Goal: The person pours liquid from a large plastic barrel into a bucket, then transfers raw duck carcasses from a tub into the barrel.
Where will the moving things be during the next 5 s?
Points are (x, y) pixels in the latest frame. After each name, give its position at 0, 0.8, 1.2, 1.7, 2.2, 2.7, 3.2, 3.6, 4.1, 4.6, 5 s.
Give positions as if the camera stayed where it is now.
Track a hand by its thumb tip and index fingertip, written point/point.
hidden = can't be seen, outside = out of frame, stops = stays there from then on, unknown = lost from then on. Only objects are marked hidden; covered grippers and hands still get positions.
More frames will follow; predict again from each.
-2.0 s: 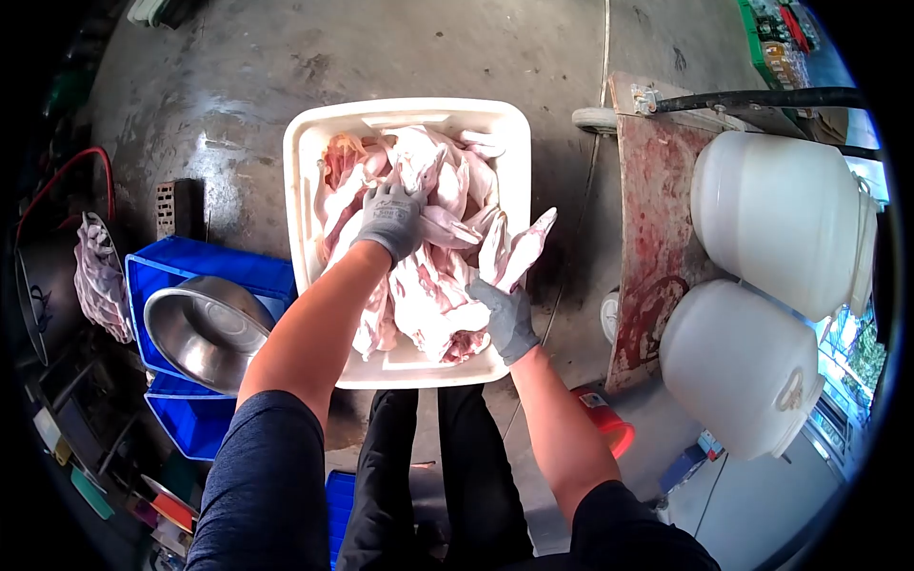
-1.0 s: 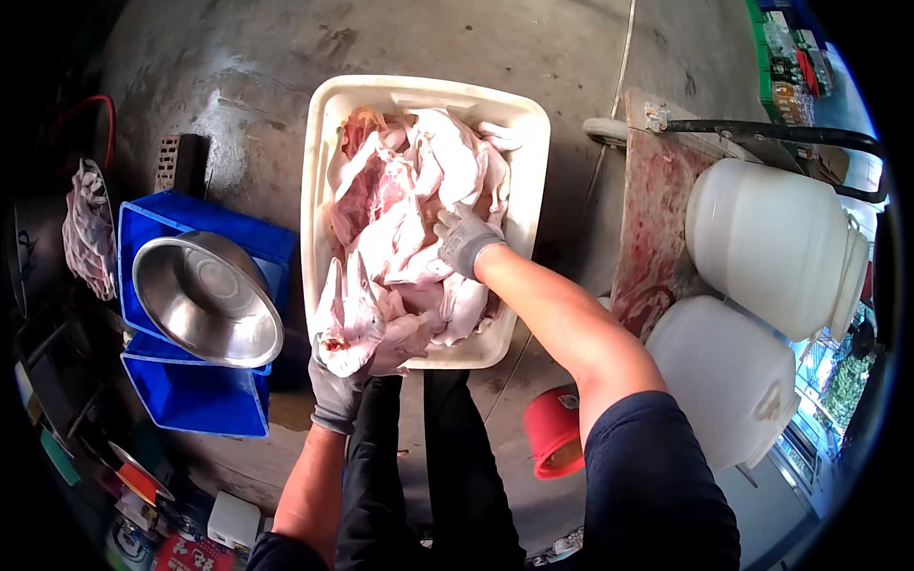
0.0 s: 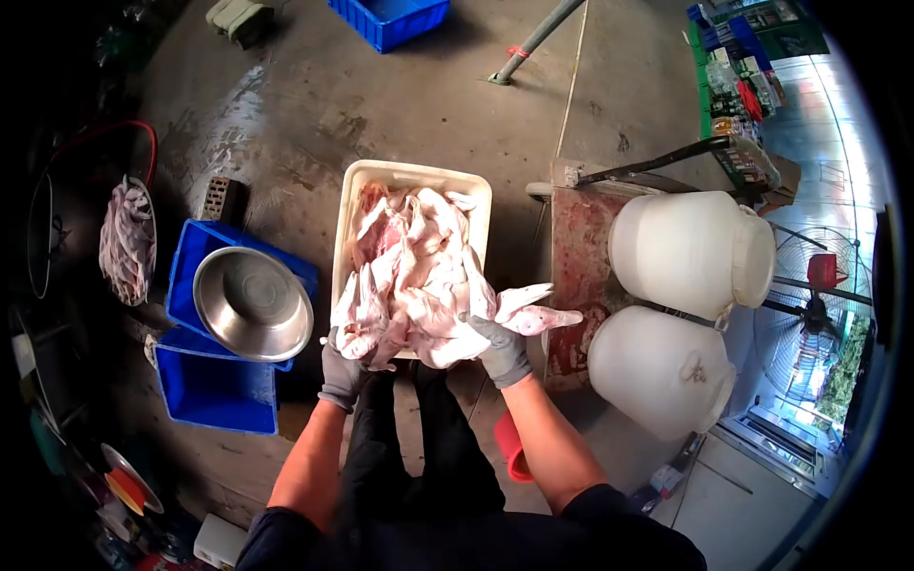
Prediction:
bunch of raw duck carcasses: (460, 317) (796, 466) (769, 431) (736, 407) (684, 373) (664, 368) (664, 368) (664, 368) hidden hidden hidden
bunch of raw duck carcasses: (371, 323) (308, 319) (321, 377) (386, 416) (418, 383) (405, 322) (632, 280) (772, 362) (716, 390) (703, 376) (690, 382)
left hand: (374, 340)/(359, 319) (361, 421)/(329, 343) (574, 365)/(524, 317) (638, 367)/(587, 330) (644, 352)/(587, 317) (608, 305)/(545, 269) (775, 323)/(757, 289) (829, 409)/(830, 400) (771, 437)/(772, 428) (760, 395)/(764, 375) (740, 408)/(739, 397)

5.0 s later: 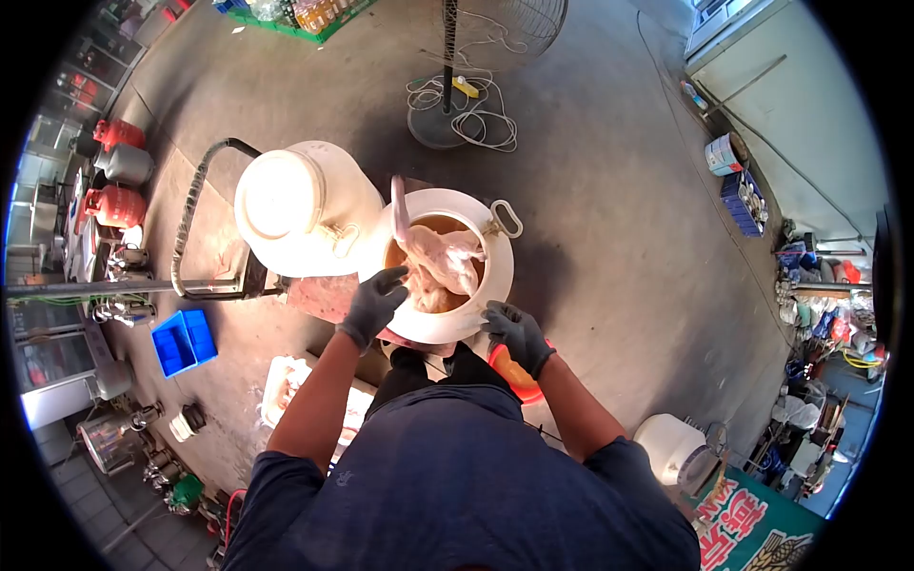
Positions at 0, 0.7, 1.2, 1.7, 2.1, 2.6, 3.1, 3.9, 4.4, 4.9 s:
bunch of raw duck carcasses: hidden hidden hidden hidden (299, 424) (299, 424) (299, 424) (304, 423) (266, 447) (298, 426)
left hand: (402, 290)/(401, 272) (318, 482)/(313, 477) (352, 506)/(348, 500) (334, 513)/(332, 508) (359, 516)/(361, 513) (393, 505)/(396, 502) (370, 491)/(372, 488) (337, 429)/(336, 430) (299, 458)/(294, 457) (303, 424)/(300, 424)
right hand: (492, 313)/(487, 305) (460, 285)/(456, 277) (401, 329)/(401, 318) (351, 457)/(351, 447) (339, 425)/(344, 423) (314, 410)/(319, 409) (308, 409)/(311, 407) (348, 423)/(346, 420) (343, 423)/(330, 407) (352, 421)/(344, 399)

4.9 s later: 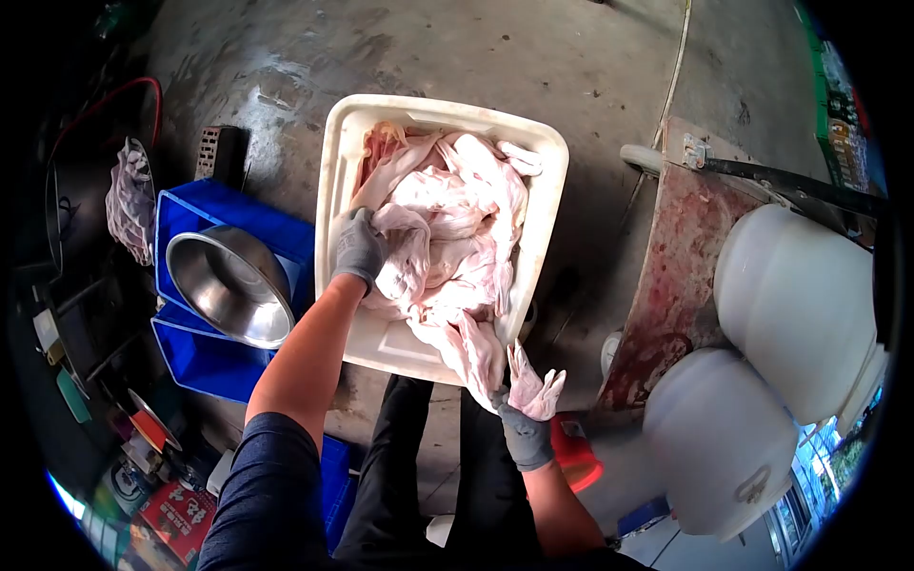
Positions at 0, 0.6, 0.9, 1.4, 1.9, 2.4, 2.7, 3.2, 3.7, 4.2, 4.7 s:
bunch of raw duck carcasses: (471, 350) (477, 351) (470, 358) (458, 489) hidden hidden hidden hidden (752, 507) (738, 517) (738, 517)
bunch of raw duck carcasses: (397, 254) (386, 254) (389, 257) (308, 394) outside outside (236, 559) outside outside hidden hidden
left hand: (383, 229)/(377, 218) (374, 247)/(360, 229) (380, 255)/(376, 242) (294, 413)/(276, 386) outside outside outside outside unknown
right hand: (491, 399)/(529, 363) (494, 401)/(549, 370) (490, 396)/(501, 372) (467, 512)/(504, 507) unknown

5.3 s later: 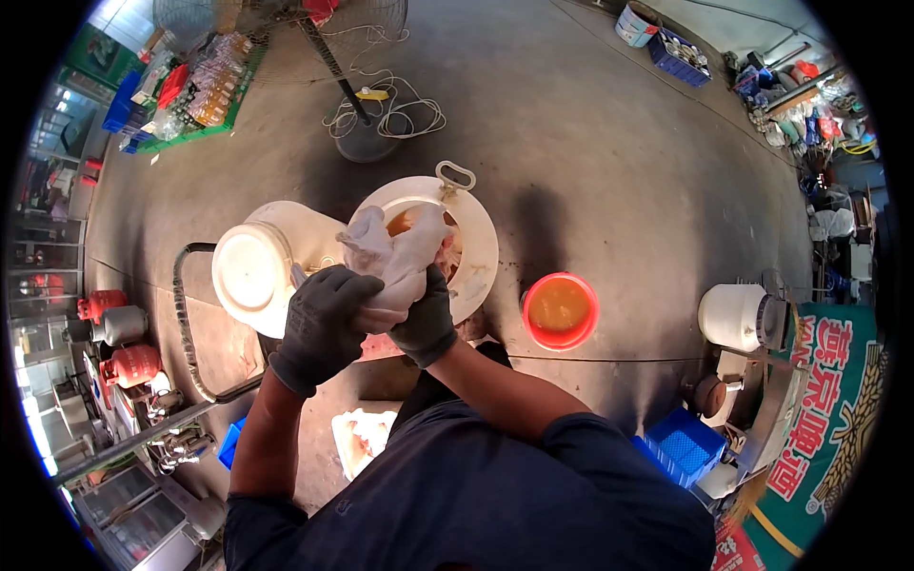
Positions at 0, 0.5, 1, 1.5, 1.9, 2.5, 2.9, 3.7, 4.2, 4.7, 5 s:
bunch of raw duck carcasses: (393, 257) (377, 249) (421, 256) (412, 242) (411, 259) (411, 259) hidden hidden hidden hidden hidden
bunch of raw duck carcasses: hidden hidden hidden hidden hidden hidden hidden (412, 437) (409, 443) stops
left hand: (364, 319)/(375, 288) (357, 312)/(370, 280) (395, 261)/(400, 240) (450, 247)/(459, 236) (375, 323)/(376, 309) (431, 522)/(430, 519) (464, 533)/(462, 530) (466, 505)/(467, 503) (413, 468)/(418, 461) (415, 464)/(419, 459) (413, 459)/(414, 453)
right hand: (392, 273)/(391, 256) (368, 261)/(359, 237) (440, 260)/(408, 257) (552, 336)/(535, 336) (567, 325)/(558, 325) (477, 335)/(485, 331) (401, 401)/(396, 383) (396, 431)/(392, 420) (409, 444)/(405, 436) (373, 441)/(362, 433) (378, 438)/(377, 429)

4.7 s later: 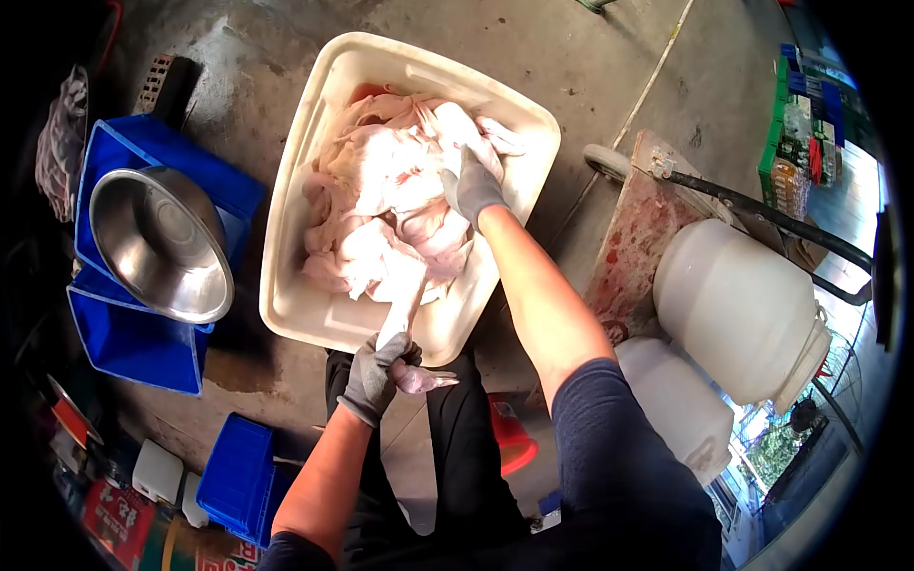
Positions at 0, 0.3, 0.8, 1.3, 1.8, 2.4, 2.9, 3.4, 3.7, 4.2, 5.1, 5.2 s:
bunch of raw duck carcasses: (400, 285) (416, 285) (396, 251) (385, 253) (375, 249) (373, 257) (374, 265) (376, 266) (376, 274) (373, 276) (344, 277) (340, 281)
bunch of raw duck carcasses: hidden hidden hidden (461, 155) (460, 161) (439, 168) (431, 161) (421, 241) (424, 247) (423, 239) (424, 222) (420, 219)
left hand: (404, 336)/(411, 342) (414, 326)/(420, 321) (405, 309)/(420, 313) (405, 327)/(413, 326) (393, 335)/(402, 334) (394, 342)/(402, 341) (394, 343)/(403, 341) (396, 336)/(421, 326) (405, 341)/(437, 341) (405, 338)/(421, 326) (352, 368)/(365, 349) (346, 368)/(362, 349)
right hand: (445, 174)/(466, 149) (442, 187)/(452, 184) (452, 349)/(437, 329) (484, 138)/(480, 121) (480, 133)/(485, 122) (491, 192)/(491, 180) (462, 175)/(471, 165) (428, 390)/(429, 366) (412, 409)/(414, 376) (433, 351)/(443, 342) (458, 258)/(451, 245) (467, 240)/(452, 232)

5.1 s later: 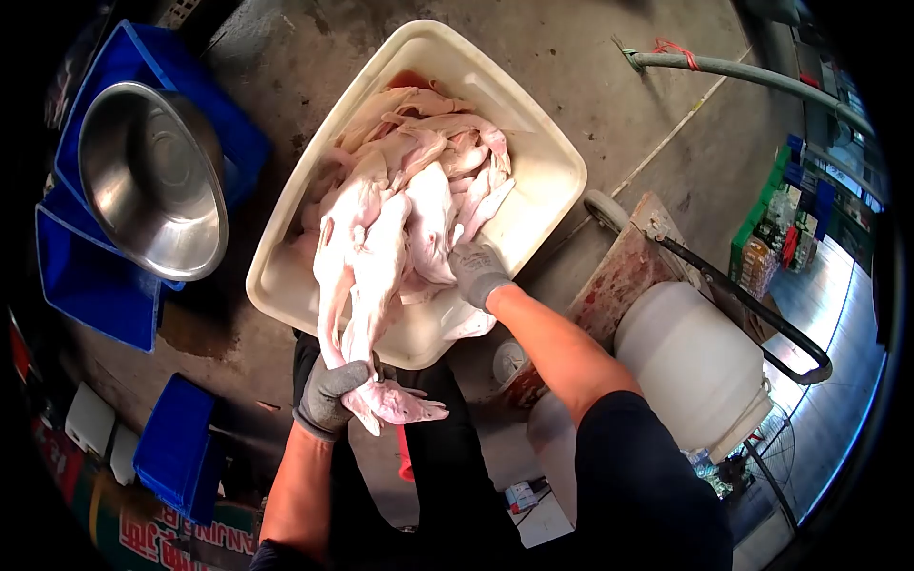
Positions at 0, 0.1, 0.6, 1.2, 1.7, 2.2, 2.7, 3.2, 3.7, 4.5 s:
bunch of raw duck carcasses: (360, 271) (354, 274) (351, 284) (347, 348) outside hidden hidden outside hidden outside
bunch of raw duck carcasses: (434, 228) (432, 225) (436, 222) (442, 318) (571, 507) hidden hidden hidden outside outside
left hand: (361, 369)/(372, 350) (355, 369)/(368, 350) (360, 365)/(367, 351) (368, 422)/(372, 391) outside unknown
right hand: (462, 272)/(456, 257) (475, 257)/(462, 246) (474, 250)/(468, 237) (455, 380)/(454, 358) (569, 560)/(561, 536) unknown

